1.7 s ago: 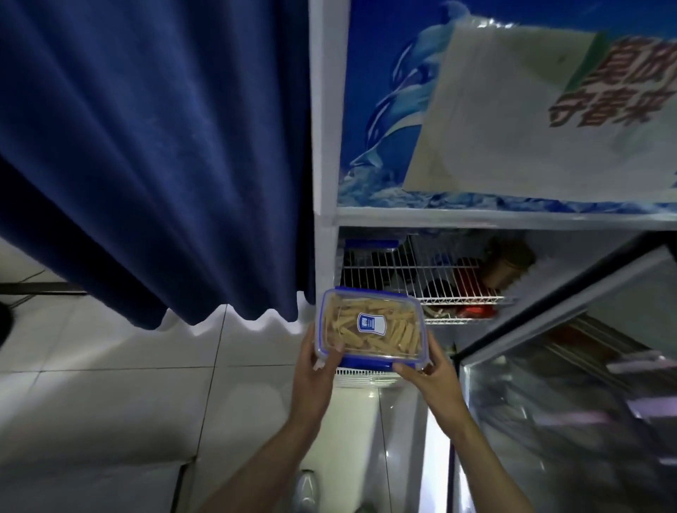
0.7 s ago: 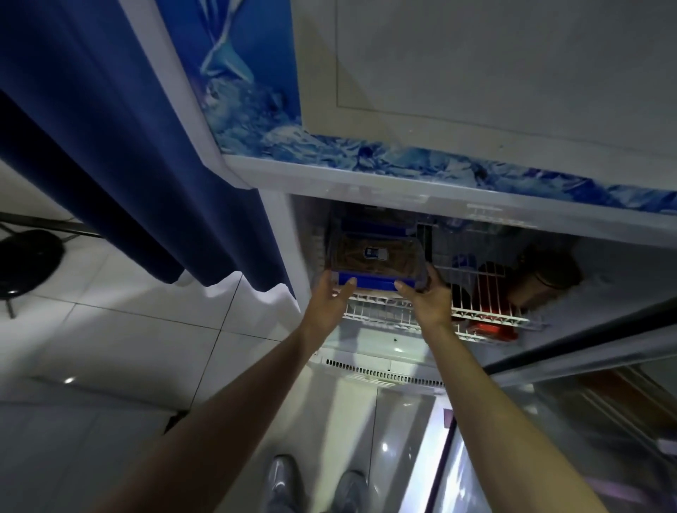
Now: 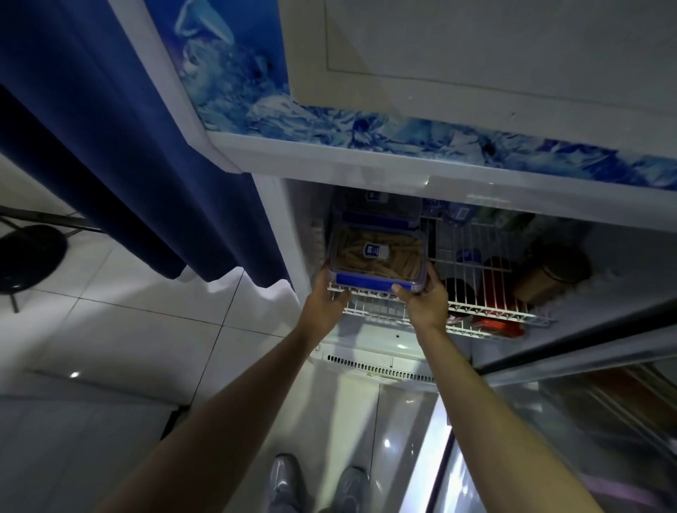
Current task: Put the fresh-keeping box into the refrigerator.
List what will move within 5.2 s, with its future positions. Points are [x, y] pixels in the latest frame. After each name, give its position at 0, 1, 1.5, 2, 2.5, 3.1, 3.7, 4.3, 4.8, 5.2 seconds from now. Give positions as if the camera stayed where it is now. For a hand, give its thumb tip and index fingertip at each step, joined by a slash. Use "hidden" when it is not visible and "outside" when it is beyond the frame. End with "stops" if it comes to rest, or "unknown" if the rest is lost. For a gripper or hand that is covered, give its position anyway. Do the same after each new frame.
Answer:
clear blue-clip food box with round food pieces: hidden hidden hidden hidden hidden outside outside outside [318, 482] [458, 341]
left hand: [354, 289]/[347, 266] outside outside unknown
right hand: [392, 290]/[418, 264] [86, 480]/[76, 455] outside outside outside outside outside outside outside [465, 394]/[469, 392]

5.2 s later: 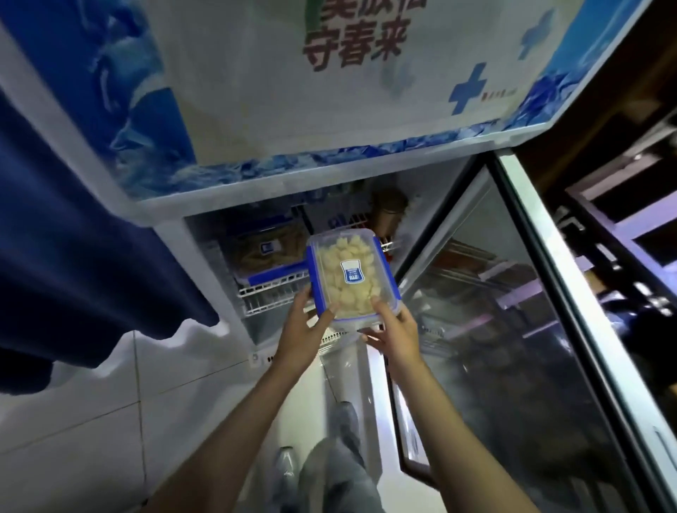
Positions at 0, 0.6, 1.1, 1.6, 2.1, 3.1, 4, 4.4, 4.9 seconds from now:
clear blue-clip food box with round food pieces: [352, 275] [346, 228] [340, 227] [335, 223] [335, 223] [335, 223] [335, 223] hidden hidden
glass refrigerator door: [518, 333] [518, 333] [518, 333] [518, 333] [518, 333] [491, 354] [366, 303] [343, 270] [333, 256]
left hand: [336, 304]/[320, 281] [337, 274]/[332, 252] [335, 267]/[331, 236] [326, 306]/[325, 279] [321, 408]/[325, 379] outside [271, 436]/[240, 393] [205, 328]/[174, 286] [182, 258]/[148, 218]
right hand: [370, 303]/[372, 302] [359, 237]/[368, 247] [353, 241]/[360, 244] [363, 283]/[366, 271] [397, 397]/[401, 391] outside [313, 447]/[330, 380] [295, 332]/[336, 280] [268, 288]/[308, 241]

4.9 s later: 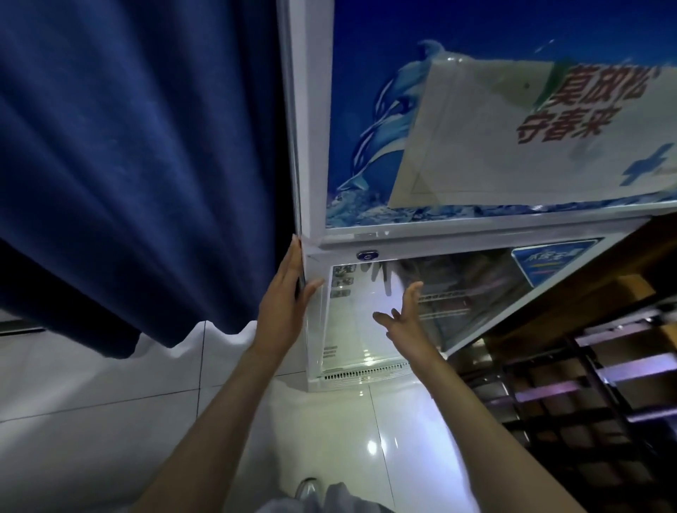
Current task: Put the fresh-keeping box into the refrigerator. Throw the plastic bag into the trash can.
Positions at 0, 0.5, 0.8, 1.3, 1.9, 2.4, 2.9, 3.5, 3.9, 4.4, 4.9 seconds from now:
glass refrigerator door: [450, 296] [473, 310] [473, 310] [473, 310] hidden hidden hidden hidden hidden hidden hidden
left hand: [319, 275]/[297, 237] [308, 324]/[301, 299] [275, 489]/[255, 468] outside unknown
right hand: [374, 313]/[417, 275] [388, 328]/[386, 297] [341, 393]/[330, 389] outside unknown

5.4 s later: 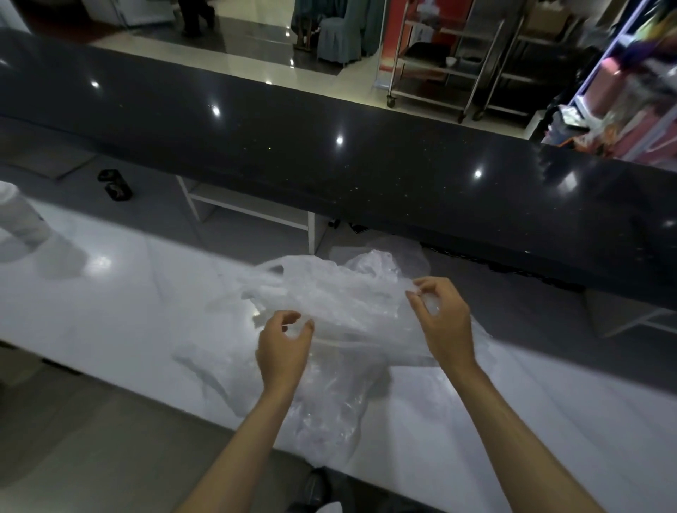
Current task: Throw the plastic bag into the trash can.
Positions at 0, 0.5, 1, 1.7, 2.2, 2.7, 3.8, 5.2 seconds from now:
translucent plastic bags: [344, 333] [319, 342] [322, 343] [295, 343] [303, 350] [314, 350] [267, 332] [277, 353]
left hand: [309, 320]/[299, 316] [285, 338]/[255, 320] [298, 332]/[268, 314] [230, 363]/[179, 331] [279, 365]/[268, 339] [283, 397]/[276, 360] [230, 349]/[241, 350] [286, 393]/[244, 327]
right hand: [411, 292]/[416, 293] [321, 374]/[319, 359] [314, 398]/[307, 390] [351, 305]/[363, 302] [319, 349]/[315, 331] [419, 358]/[417, 368] [323, 297]/[320, 278] [303, 346]/[274, 289]

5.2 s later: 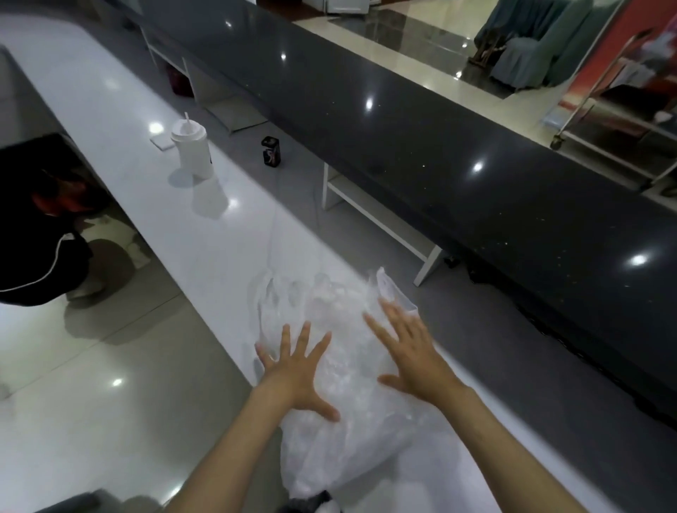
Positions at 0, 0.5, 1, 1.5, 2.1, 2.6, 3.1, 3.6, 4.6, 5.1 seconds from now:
translucent plastic bags: [344, 370] [348, 381] [376, 359] [386, 349] [396, 358] [406, 342] [405, 355] [400, 355] outside outside
left hand: [339, 419]/[326, 331] [309, 399]/[313, 350] [343, 371]/[353, 346] [399, 382]/[382, 311] [422, 408]/[391, 314] [417, 357]/[405, 332] [427, 361]/[419, 337] [372, 314]/[403, 330] outside outside
right hand: [374, 380]/[371, 311] [384, 391]/[382, 359] [396, 378]/[391, 352] [387, 360]/[380, 350] [399, 339]/[392, 336] [393, 324]/[395, 319] [413, 316]/[402, 320] [395, 351]/[395, 338] outside outside

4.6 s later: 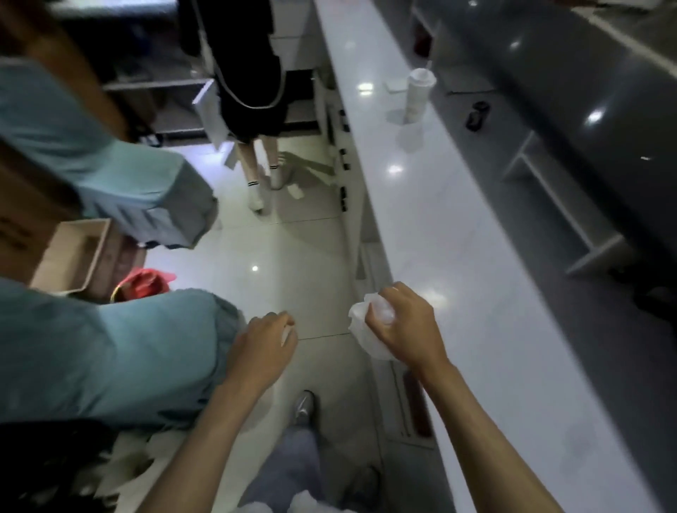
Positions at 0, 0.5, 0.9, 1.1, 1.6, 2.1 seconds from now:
translucent plastic bags: [373, 325] [199, 260] [122, 238] [96, 219] [95, 210] [109, 263]
left hand: [294, 325]/[295, 325] [126, 309]/[128, 307] [57, 284]/[59, 284] [48, 271]/[50, 272] [59, 244]/[59, 247] [96, 282]/[100, 286]
right hand: [369, 306]/[384, 314] [190, 252]/[204, 256] [108, 217]/[119, 226] [83, 196]/[95, 208] [99, 200]/[87, 203] [117, 262]/[110, 260]

